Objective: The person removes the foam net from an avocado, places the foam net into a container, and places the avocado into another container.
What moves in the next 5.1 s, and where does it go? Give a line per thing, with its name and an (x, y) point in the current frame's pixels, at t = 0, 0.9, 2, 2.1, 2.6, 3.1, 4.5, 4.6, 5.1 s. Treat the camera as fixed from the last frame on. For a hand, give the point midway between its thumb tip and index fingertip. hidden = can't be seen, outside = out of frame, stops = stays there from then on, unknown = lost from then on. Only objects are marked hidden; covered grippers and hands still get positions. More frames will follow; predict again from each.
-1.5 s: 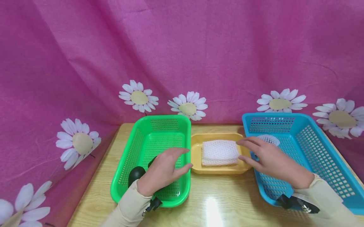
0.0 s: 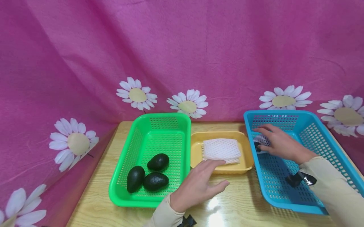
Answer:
dark green avocado: (263, 144) (262, 146) (266, 145) (267, 146) (272, 149) (273, 150) (236, 182) (234, 184) (226, 193)
white foam net sleeve: (263, 142) (263, 145) (268, 145) (268, 146) (274, 150) (275, 151) (238, 182) (236, 184) (227, 194)
left hand: (227, 169) (241, 176) (242, 176) (241, 176) (239, 178) (236, 178) (225, 182) (224, 183) (218, 189)
right hand: (254, 137) (256, 145) (263, 145) (263, 145) (267, 148) (267, 148) (234, 175) (232, 176) (224, 185)

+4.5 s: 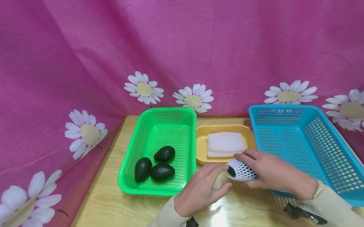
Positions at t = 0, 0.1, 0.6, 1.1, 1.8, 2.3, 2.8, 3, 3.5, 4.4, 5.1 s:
dark green avocado: (241, 170) (239, 172) (232, 181) (229, 187) (228, 192) (226, 192) (226, 192) (226, 193) (224, 191) stops
white foam net sleeve: (243, 170) (242, 172) (234, 181) (231, 188) (231, 193) (230, 194) (231, 195) (231, 194) stops
left hand: (230, 173) (229, 174) (223, 179) (222, 180) (227, 190) (227, 192) (227, 191) (227, 191) (223, 188) (226, 187) (227, 188)
right hand: (239, 167) (237, 168) (229, 177) (225, 187) (227, 192) (226, 191) (231, 191) (233, 191) (234, 188) (229, 189) (234, 185)

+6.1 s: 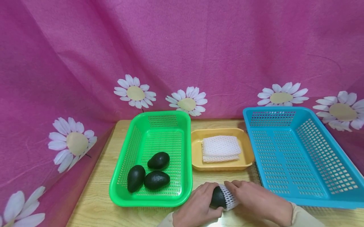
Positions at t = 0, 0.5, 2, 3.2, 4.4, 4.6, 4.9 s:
white foam net sleeve: (231, 197) (229, 195) (234, 183) (228, 177) (228, 158) (228, 155) (227, 150)
right hand: (230, 190) (228, 188) (235, 176) (232, 172) (231, 155) (230, 152) (229, 147)

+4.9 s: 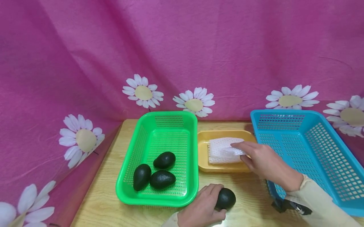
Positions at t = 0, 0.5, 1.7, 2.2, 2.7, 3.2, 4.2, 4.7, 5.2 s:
white foam net sleeve: (234, 151) (234, 143) (223, 140) (223, 146) (225, 148) (226, 146) (231, 145) stops
right hand: (236, 149) (234, 141) (224, 141) (222, 151) (220, 154) (222, 150) (225, 160) (226, 170) (223, 175)

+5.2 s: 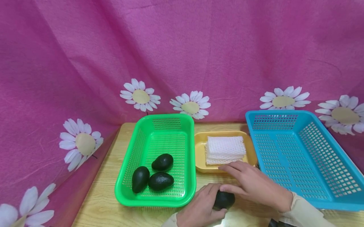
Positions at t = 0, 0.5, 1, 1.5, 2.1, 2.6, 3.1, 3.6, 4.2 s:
dark green avocado: (224, 198) (227, 198) (228, 197) (217, 185) (195, 175) (182, 172) (179, 175) (179, 179) (178, 182)
left hand: (226, 194) (229, 196) (230, 194) (219, 182) (199, 172) (187, 169) (184, 172) (184, 174) (183, 180)
right hand: (220, 175) (222, 181) (222, 182) (220, 174) (210, 165) (201, 164) (196, 164) (195, 164) (189, 167)

